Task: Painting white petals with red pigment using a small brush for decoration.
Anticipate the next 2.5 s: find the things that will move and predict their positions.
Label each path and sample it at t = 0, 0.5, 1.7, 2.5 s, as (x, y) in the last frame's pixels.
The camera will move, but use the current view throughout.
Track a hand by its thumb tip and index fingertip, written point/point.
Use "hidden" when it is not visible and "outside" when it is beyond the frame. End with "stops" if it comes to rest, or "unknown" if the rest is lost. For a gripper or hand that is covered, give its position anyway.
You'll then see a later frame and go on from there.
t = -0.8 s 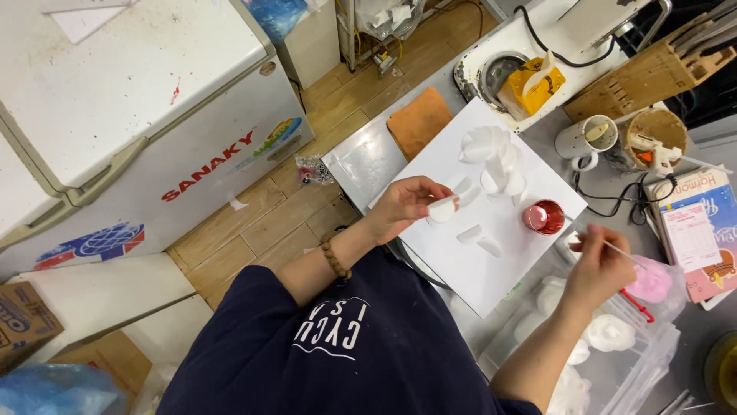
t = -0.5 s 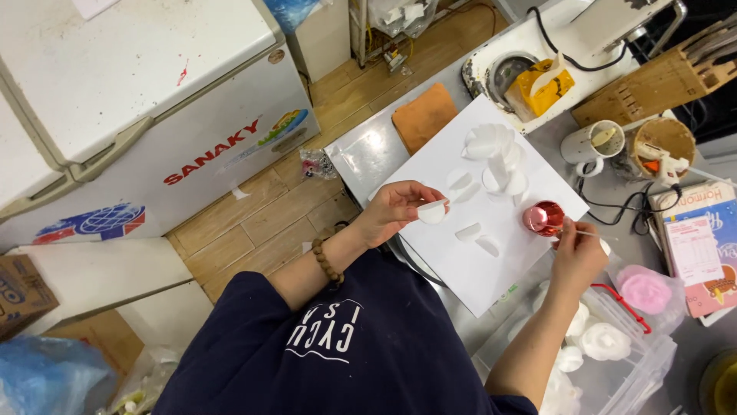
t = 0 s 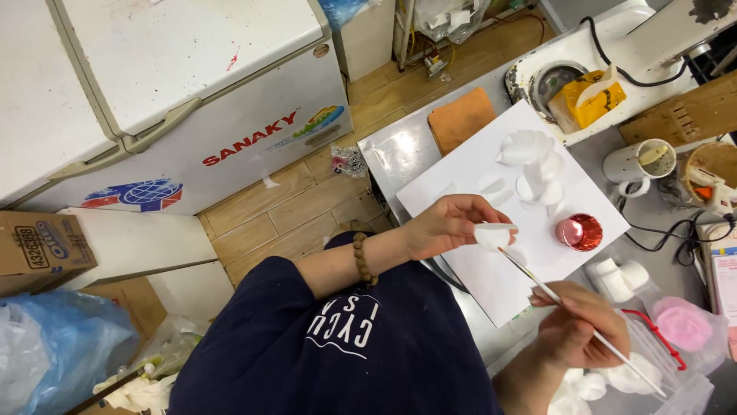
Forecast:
white petal: (493, 236) (499, 250) (485, 246) (498, 264)
small white paintbrush: (582, 322) (578, 314) (613, 284) (582, 310)
left hand: (476, 228)/(494, 221) (479, 240)/(502, 233) (470, 267)/(520, 206) (487, 280)/(553, 227)
right hand: (586, 336)/(574, 303) (579, 315)/(562, 286) (627, 281)/(604, 275) (571, 298)/(551, 280)

